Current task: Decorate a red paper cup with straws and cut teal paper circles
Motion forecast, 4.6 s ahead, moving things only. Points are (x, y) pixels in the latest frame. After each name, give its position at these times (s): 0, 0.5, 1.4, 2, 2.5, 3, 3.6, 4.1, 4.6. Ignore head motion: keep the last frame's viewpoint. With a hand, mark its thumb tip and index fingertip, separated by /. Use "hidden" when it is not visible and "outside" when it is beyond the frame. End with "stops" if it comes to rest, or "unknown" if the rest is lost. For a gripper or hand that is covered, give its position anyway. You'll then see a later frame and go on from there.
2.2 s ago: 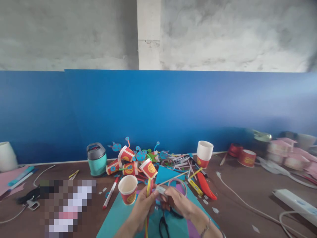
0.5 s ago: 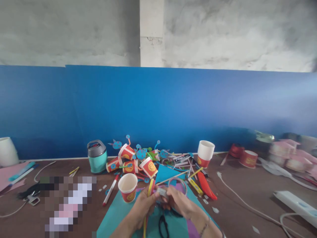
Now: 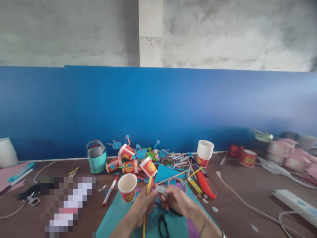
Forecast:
left hand: (157, 189)/(157, 189) (157, 188)/(156, 189) (158, 190)/(158, 188) (158, 189)/(157, 189) (160, 191)/(158, 187) (163, 191)/(160, 187) (162, 191)/(161, 190) (162, 192)/(160, 184) (158, 189)/(157, 187)

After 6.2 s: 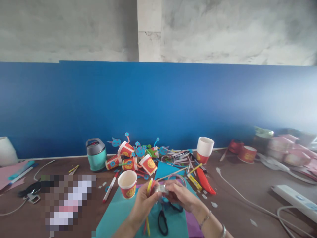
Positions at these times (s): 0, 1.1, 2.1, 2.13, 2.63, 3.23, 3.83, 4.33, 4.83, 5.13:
left hand: (162, 192)/(160, 189) (164, 195)/(163, 191) (161, 188)/(160, 185) (160, 188)/(160, 185) (162, 189)/(161, 187) (161, 186)/(161, 185) (158, 186)/(158, 184) (163, 187)/(161, 183) (162, 188)/(160, 184) (158, 184)/(158, 184)

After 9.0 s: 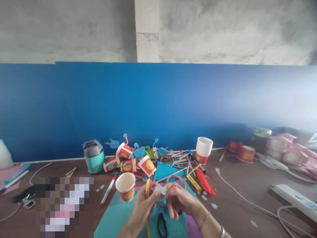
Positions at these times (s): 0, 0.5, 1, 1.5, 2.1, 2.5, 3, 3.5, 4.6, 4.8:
bunch of colored straws: (147, 207) (147, 207) (146, 206) (146, 206) (147, 202) (146, 202) (145, 202) hidden (142, 203) (143, 203)
left hand: (160, 191)/(159, 187) (160, 191)/(160, 188) (157, 187)/(158, 185) (157, 187)/(158, 186) (162, 184)/(158, 183) (157, 181)/(156, 188) (157, 183)/(151, 191) unknown
right hand: (167, 192)/(162, 197) (167, 191)/(161, 195) (166, 190)/(155, 193) (165, 194)/(153, 189) (158, 188)/(163, 191) (158, 189)/(158, 182) (159, 187)/(155, 188) (160, 188)/(157, 189) (160, 186)/(157, 190) (161, 183)/(160, 189)

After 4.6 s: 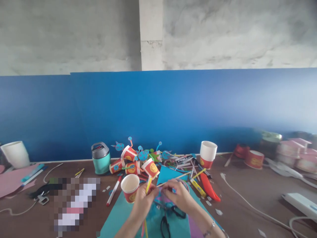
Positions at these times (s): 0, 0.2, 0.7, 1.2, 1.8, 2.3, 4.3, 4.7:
bunch of colored straws: (146, 205) (146, 205) (152, 207) (154, 209) (157, 209) (157, 210) (153, 209) (151, 207)
small clear tape roll: (165, 195) (166, 195) (170, 197) (170, 196) (171, 196) (172, 196) (170, 202) (170, 200)
left hand: (160, 186)/(157, 194) (159, 184)/(158, 191) (160, 186)/(161, 198) (162, 189)/(163, 200) (165, 193)/(165, 205) (166, 194)/(166, 206) (168, 193)/(172, 193) unknown
right hand: (163, 189)/(161, 194) (164, 186)/(163, 192) (162, 186)/(164, 192) (163, 185)/(165, 190) (164, 183)/(165, 189) (164, 183)/(164, 189) (160, 189)/(158, 182) (164, 186)/(163, 187)

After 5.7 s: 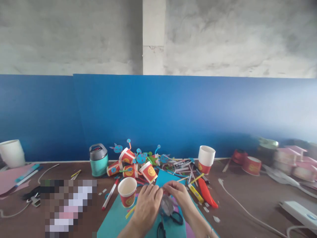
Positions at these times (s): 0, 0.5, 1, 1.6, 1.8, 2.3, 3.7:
small clear tape roll: (167, 206) (162, 200) (161, 203) (161, 209) (160, 209) (158, 207) (164, 200)
left hand: (157, 194)/(162, 190) (154, 188)/(157, 182) (155, 186)/(159, 189) (159, 180)/(154, 195) (160, 181)/(155, 194) (162, 182)/(158, 194) (157, 188)/(159, 185)
right hand: (162, 184)/(164, 190) (160, 188)/(161, 188) (159, 191)/(160, 190) (164, 189)/(162, 187) (163, 189)/(162, 187) (163, 187)/(161, 184) (166, 180)/(164, 177)

